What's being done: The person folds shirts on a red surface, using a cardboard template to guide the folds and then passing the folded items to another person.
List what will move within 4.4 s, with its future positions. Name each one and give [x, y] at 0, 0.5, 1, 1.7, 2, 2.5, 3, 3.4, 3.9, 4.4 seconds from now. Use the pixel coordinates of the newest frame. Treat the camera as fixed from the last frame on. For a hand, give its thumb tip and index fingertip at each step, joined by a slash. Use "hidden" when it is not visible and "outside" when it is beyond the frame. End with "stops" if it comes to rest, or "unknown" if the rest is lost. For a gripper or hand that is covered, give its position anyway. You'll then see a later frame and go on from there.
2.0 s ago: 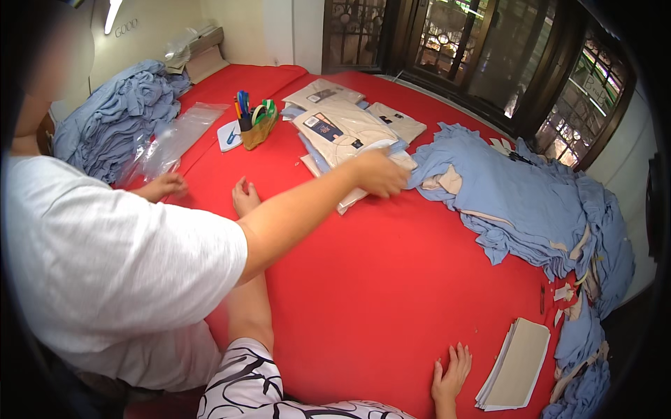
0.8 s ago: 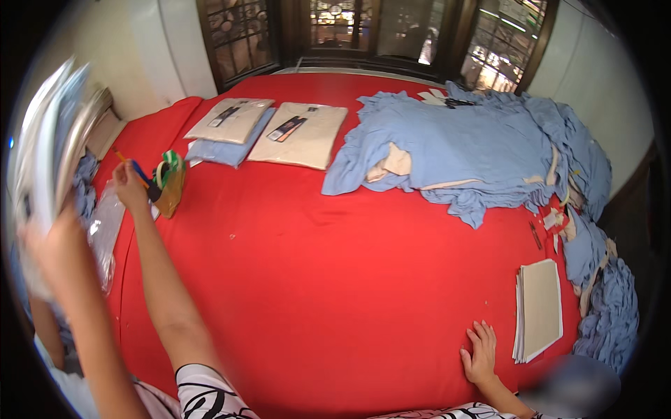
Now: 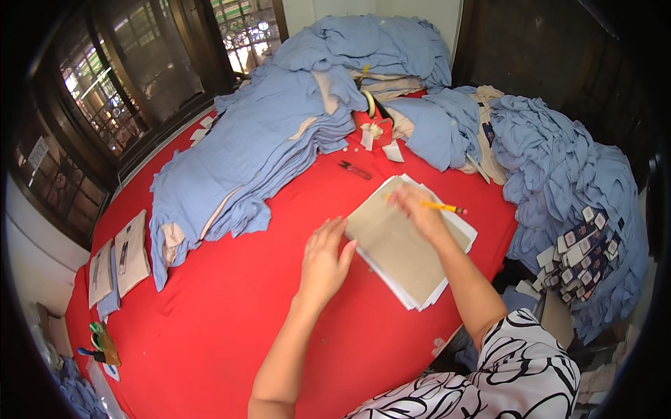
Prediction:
yellow pencil: [432, 205] [419, 154] [416, 152] [425, 145] [390, 202] [257, 379] outside [84, 374] [81, 367] [79, 363]
left hand: [356, 245]/[346, 222] [408, 180]/[390, 168] [404, 179]/[391, 167] [399, 174]/[389, 163] [415, 202]/[391, 169] [252, 356]/[238, 348] outside [79, 387]/[78, 382] [75, 358]/[75, 360] [79, 359]/[79, 362]
right hand: [396, 191]/[388, 200] [395, 147]/[392, 155] [394, 151]/[396, 160] [399, 144]/[398, 152] [390, 177]/[387, 173] [320, 342]/[322, 339] [327, 350]/[321, 348] [330, 346]/[323, 344] [313, 337]/[311, 335] [205, 212]/[207, 206]

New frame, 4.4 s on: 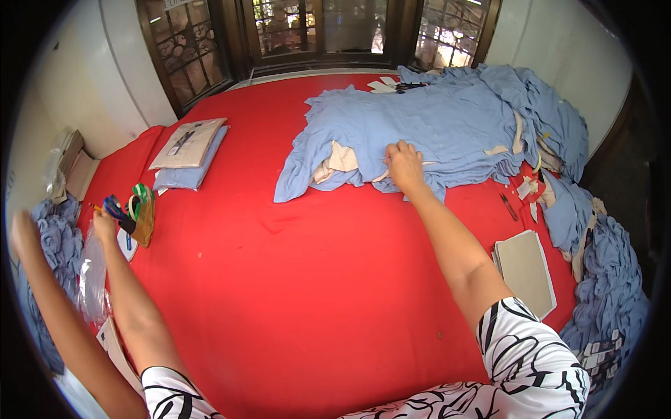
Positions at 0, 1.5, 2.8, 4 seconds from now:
light blue shirt: [425, 131] outside [378, 331] [350, 306]
right hand: [385, 160]/[390, 156] [473, 404]/[472, 390] [491, 343]/[492, 333] [439, 181]/[441, 184]

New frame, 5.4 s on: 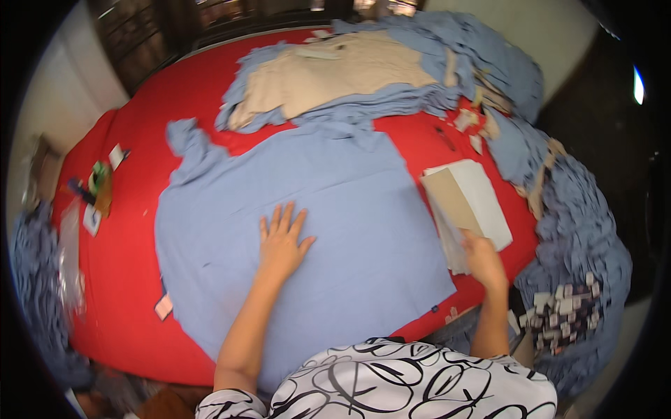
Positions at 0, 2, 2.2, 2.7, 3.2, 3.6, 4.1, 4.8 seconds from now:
light blue shirt: [309, 241] [295, 280] [290, 268] [315, 268] [303, 271] [294, 273] [294, 271] [283, 234]
brown cardboard sheet: [453, 215] [218, 287] [218, 287] [218, 287] [218, 287] [218, 287] [218, 287] hidden
left hand: [312, 237]/[302, 211] [211, 275]/[184, 266] [201, 275]/[175, 262] [203, 282]/[198, 283] [200, 300]/[199, 289] [210, 297]/[200, 285] [218, 295]/[195, 276] [189, 279]/[183, 272]
right hand: [464, 244]/[462, 231] [181, 224]/[178, 210] [196, 278]/[190, 269] [418, 163]/[413, 156] [378, 176]/[383, 159] [247, 301]/[239, 288] [290, 349]/[270, 335] [380, 269]/[384, 253]

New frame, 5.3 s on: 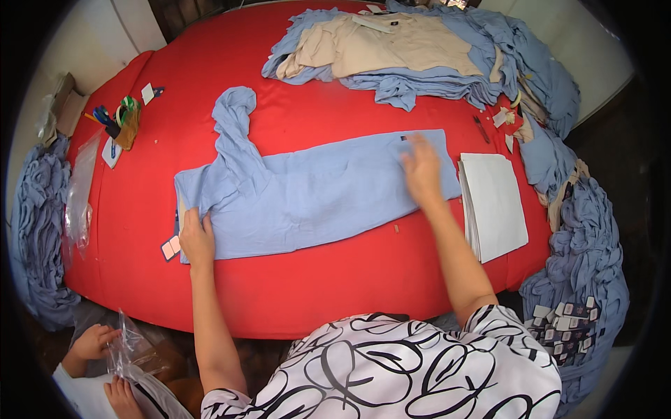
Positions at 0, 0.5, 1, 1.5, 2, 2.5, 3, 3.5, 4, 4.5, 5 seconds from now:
light blue shirt: [315, 194] [301, 197] [286, 194] [313, 194] [324, 191] [283, 195] [282, 197] [239, 207] [287, 202] [314, 195] [315, 192]
left hand: [204, 214]/[197, 211] [208, 209]/[199, 202] [209, 204]/[202, 201] [207, 198]/[209, 188] [225, 188]/[220, 164] [314, 229]/[310, 210] [299, 220]/[293, 207] [178, 213]/[171, 218] [263, 250]/[245, 243] [282, 237]/[271, 225] [278, 231]/[269, 235]
right hand: [410, 156]/[419, 138] [275, 117]/[287, 106] [246, 134]/[238, 133] [319, 207]/[329, 194] [442, 177]/[459, 170] [336, 208]/[345, 180] [384, 179]/[392, 180] [253, 155]/[257, 146] [281, 192]/[285, 159] [360, 214]/[366, 197] [352, 234]/[362, 233]

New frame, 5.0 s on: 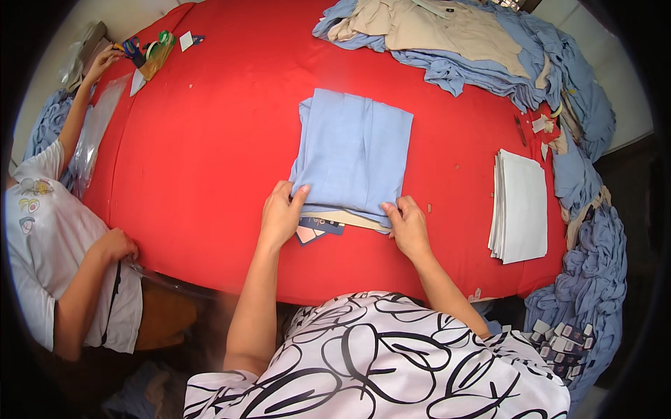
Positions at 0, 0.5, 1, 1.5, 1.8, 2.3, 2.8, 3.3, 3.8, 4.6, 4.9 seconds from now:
light blue shirt: [351, 157] [350, 161] [354, 162] [352, 161] [354, 163] [351, 162] [246, 144] [221, 163] stops
left hand: [308, 190]/[297, 194] [306, 193]/[293, 200] [310, 200]/[296, 187] [325, 99]/[311, 103] [330, 112]/[317, 106] [299, 205]/[282, 207] [158, 109]/[164, 91] [244, 155]/[216, 139] [229, 158]/[209, 133] [225, 174]/[202, 163] [198, 164]/[195, 167]
right hand: [383, 205]/[391, 207] [380, 210]/[394, 221] [375, 221]/[392, 202] [346, 178]/[377, 145] [346, 180]/[374, 145] [385, 235]/[375, 219] [304, 71]/[287, 62] [265, 105]/[256, 106] [259, 103]/[254, 104] [261, 106]/[256, 104] [258, 109]/[254, 106]

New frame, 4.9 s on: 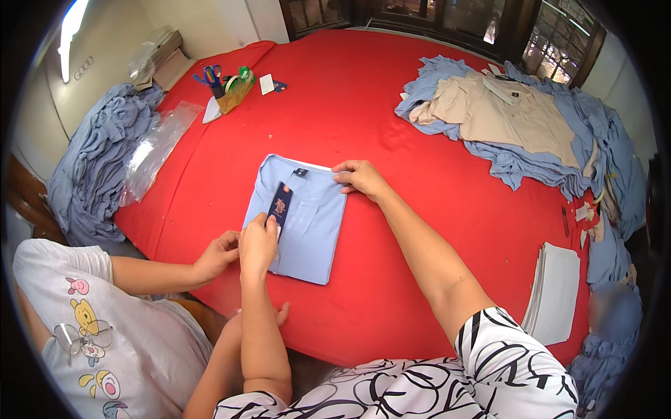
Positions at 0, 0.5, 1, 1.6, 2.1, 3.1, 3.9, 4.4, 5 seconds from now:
light blue shirt: [297, 219] [291, 216] [219, 273] stops
beige shirt: [501, 113] [501, 113] [504, 126] [422, 298] [393, 302] [441, 225] [446, 255] [446, 259] [441, 262]
stack of white cardboard sheets: [553, 293] [553, 293] [553, 293] [553, 293] [553, 293] [553, 293] [553, 293] [564, 318] [573, 319]
left hand: [275, 221]/[269, 221] [332, 244]/[315, 215] [416, 274]/[413, 255] [286, 310]/[288, 290] [240, 321]/[225, 310] [406, 258]/[404, 228] [337, 342]/[336, 315] [336, 326]/[329, 301] [322, 315]/[315, 293]
right hand: [338, 177]/[334, 173] [394, 131]/[393, 123] [484, 173]/[491, 180] [473, 353]/[476, 345] [453, 222]/[445, 216] [484, 281]/[495, 263] [526, 340]/[528, 343] [542, 292]/[553, 280] [519, 318]/[527, 306]

